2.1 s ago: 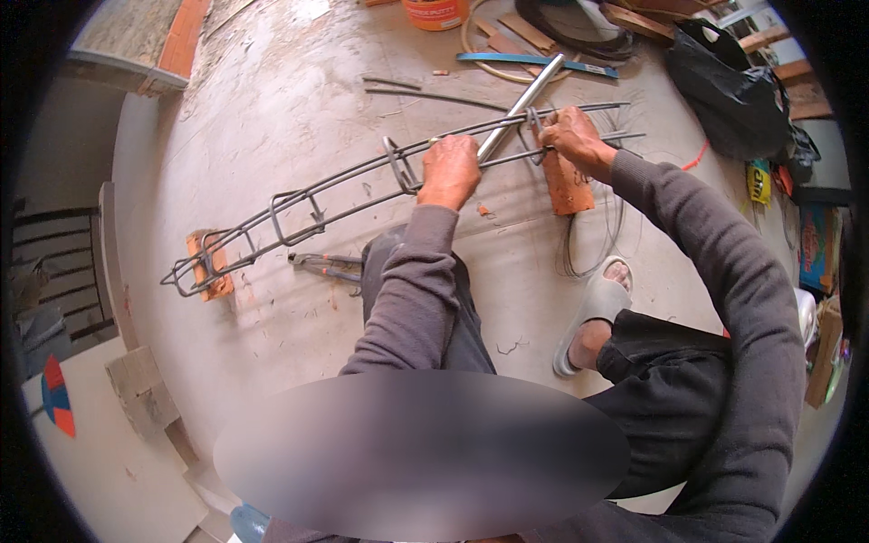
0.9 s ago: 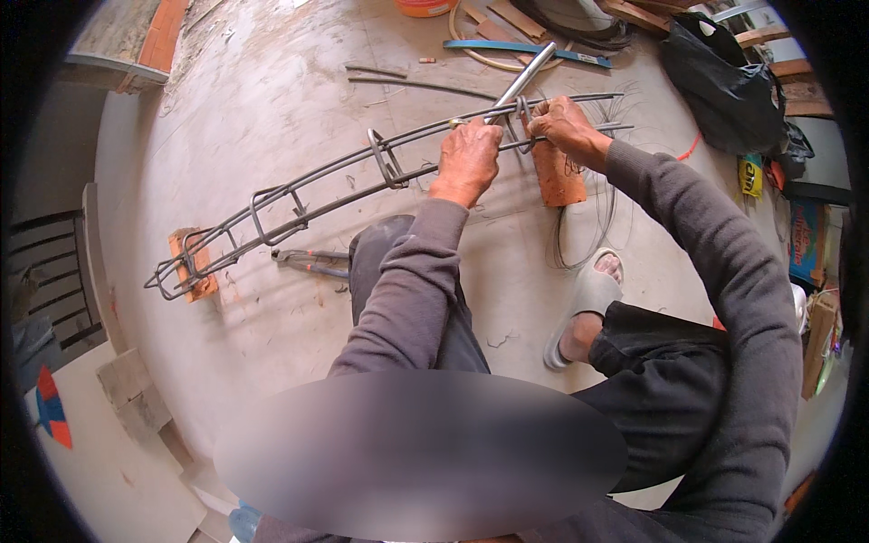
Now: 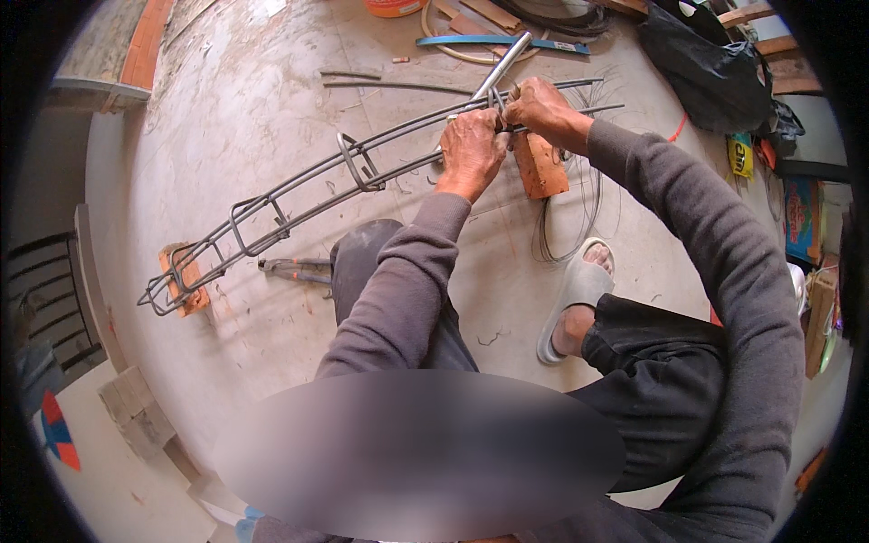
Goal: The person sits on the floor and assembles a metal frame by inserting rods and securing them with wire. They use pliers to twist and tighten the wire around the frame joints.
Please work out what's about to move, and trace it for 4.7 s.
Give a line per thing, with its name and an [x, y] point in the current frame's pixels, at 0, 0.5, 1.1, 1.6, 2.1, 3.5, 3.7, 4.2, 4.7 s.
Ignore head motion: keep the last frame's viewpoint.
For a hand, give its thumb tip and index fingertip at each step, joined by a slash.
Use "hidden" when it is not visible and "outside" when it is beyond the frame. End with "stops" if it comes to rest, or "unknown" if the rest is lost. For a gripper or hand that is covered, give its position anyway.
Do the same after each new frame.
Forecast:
thin tie wire: [559, 152] [563, 148] [599, 177] hidden hidden hidden hidden hidden hidden
left hand: [507, 138]/[498, 130] [513, 140]/[498, 132] [513, 134]/[499, 133] [522, 126]/[517, 123] [522, 123]/[513, 122] [506, 123]/[494, 117] stops
right hand: [507, 116]/[518, 117] [531, 109]/[525, 106] [576, 151]/[573, 153] [590, 105]/[574, 92] [575, 106]/[577, 103] [563, 104]/[572, 107] [565, 103]/[574, 104] [572, 103]/[578, 103] [573, 103]/[578, 102]

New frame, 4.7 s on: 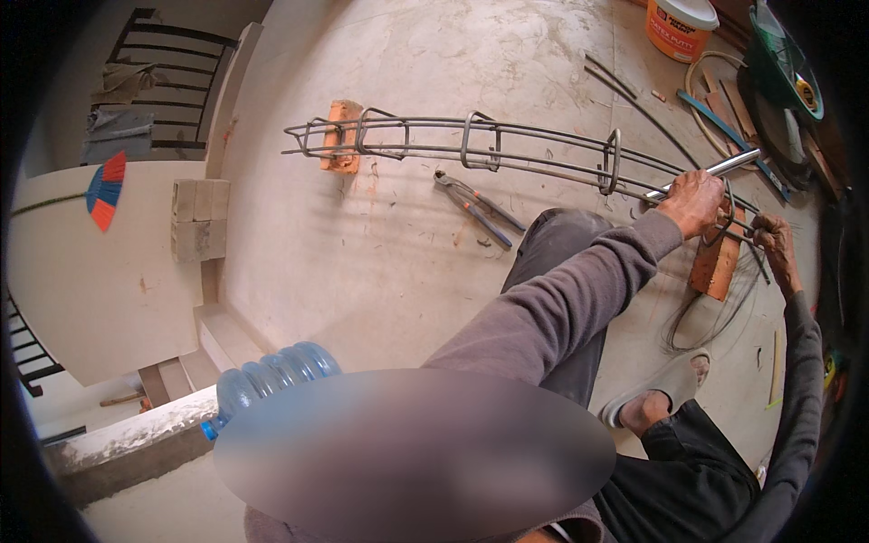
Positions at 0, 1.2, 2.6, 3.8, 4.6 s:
steel rebar cage frame: [577, 155] [580, 157] [591, 161] [513, 134] [454, 140]
left hand: [717, 215]/[709, 202] [704, 213]/[701, 204] [377, 228]/[362, 226] [381, 208]/[362, 208] [388, 207]/[364, 207]
right hand: [761, 234]/[765, 236] [766, 225]/[765, 234] [759, 188]/[769, 208] [621, 67]/[611, 96] [506, 234]/[502, 220]

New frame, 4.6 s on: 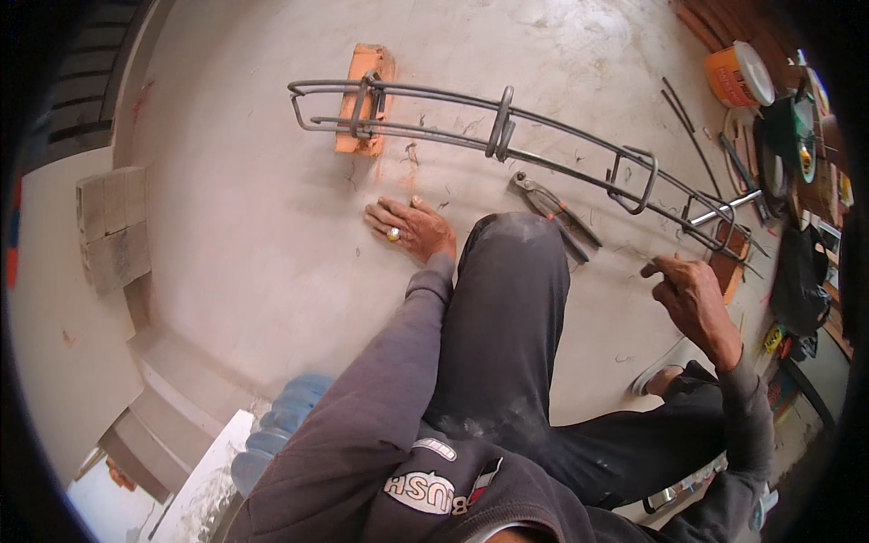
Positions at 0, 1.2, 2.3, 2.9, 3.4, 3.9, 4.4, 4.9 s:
steel rebar cage frame: [597, 163] [597, 163] [580, 157] [573, 151] [569, 153] stops
thin tie wire: [644, 258] [655, 202] [623, 184] [593, 177] [578, 159] [645, 161] [642, 168] [637, 182]
left hand: [414, 200]/[378, 199] [412, 206]/[379, 204] [443, 138]/[448, 135] [452, 130]/[452, 130] [445, 136]/[450, 139] [447, 144]/[453, 141] [460, 154]/[464, 151] [352, 144]/[346, 143]
right hand: [664, 293]/[656, 275] [684, 229]/[667, 210] [664, 212]/[651, 201] [630, 198]/[615, 191] [613, 178]/[594, 168] [596, 173]/[588, 176] [583, 178]/[576, 181] [585, 182]/[578, 184]

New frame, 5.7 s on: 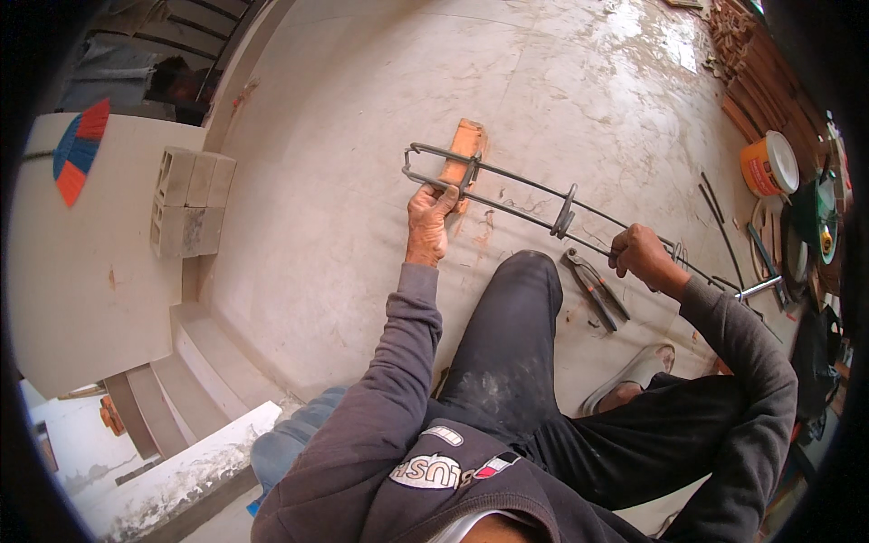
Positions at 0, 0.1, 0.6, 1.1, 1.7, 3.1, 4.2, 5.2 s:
steel rebar cage frame: [607, 235] [605, 235] [608, 236] [611, 237] [621, 241] [612, 230] [623, 240] [625, 241]
thin tie wire: [652, 283] [650, 285] [652, 286] [655, 269] [660, 234] [501, 221] [501, 245] [495, 251]
left hand: [457, 187]/[457, 181] [456, 187]/[457, 180] [458, 189]/[456, 182] [456, 185]/[453, 181] [459, 180]/[454, 178] [464, 172]/[460, 173] stops
right hand: [624, 266]/[615, 265] [626, 263]/[618, 265] [626, 263]/[619, 267] [637, 247]/[630, 250] [698, 242]/[696, 244] [525, 231]/[526, 237] [513, 246]/[515, 246] [483, 238]/[487, 247]

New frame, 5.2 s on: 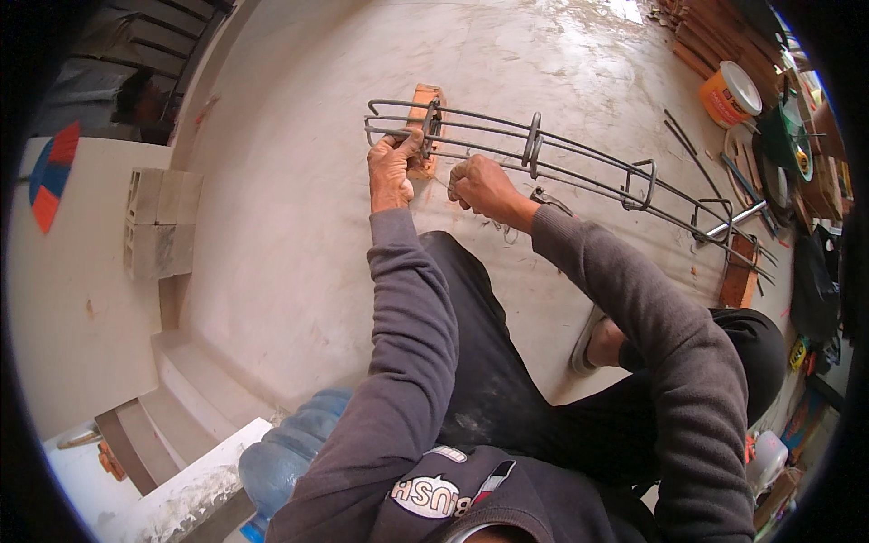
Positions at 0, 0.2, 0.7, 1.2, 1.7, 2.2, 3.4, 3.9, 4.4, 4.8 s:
thin tie wire: [468, 204] [460, 205] [457, 211] [436, 215] [432, 211] [423, 208] [434, 201] [434, 202] [435, 180] [438, 177]
left hand: [419, 129]/[413, 133] [414, 128]/[410, 133] [410, 125]/[408, 132] [397, 126]/[400, 131] [399, 123]/[401, 134] [410, 125]/[407, 135] [428, 132]/[415, 133] stops
right hand: [454, 191]/[459, 201] [443, 186]/[449, 196] [437, 177]/[436, 187] [419, 167]/[417, 174] [416, 155]/[414, 161] [414, 154]/[413, 158] [424, 157]/[424, 155] [428, 167]/[423, 161] [437, 130]/[425, 126] [418, 116]/[415, 117]

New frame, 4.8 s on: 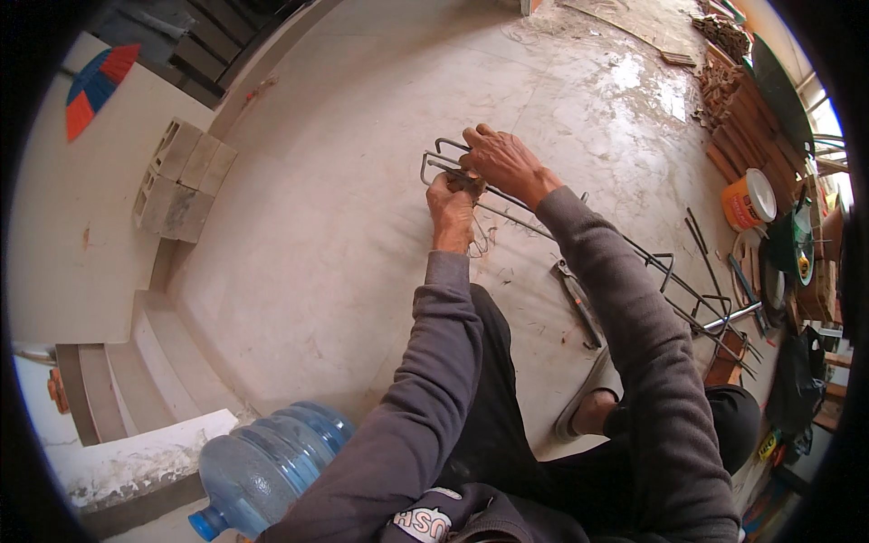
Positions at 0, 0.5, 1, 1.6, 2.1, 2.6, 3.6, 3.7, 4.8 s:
thin tie wire: [477, 228] [451, 222] [429, 228] [428, 236] [431, 234] [468, 231] [478, 224] [478, 221] [482, 214]
right hand: [474, 166]/[471, 166] [467, 168]/[470, 165] [474, 170]/[480, 171] [475, 163]/[477, 163] [475, 158]/[473, 149] [491, 152]/[490, 141] [492, 186]/[494, 188] [493, 184]/[493, 184] [486, 184]/[489, 181]

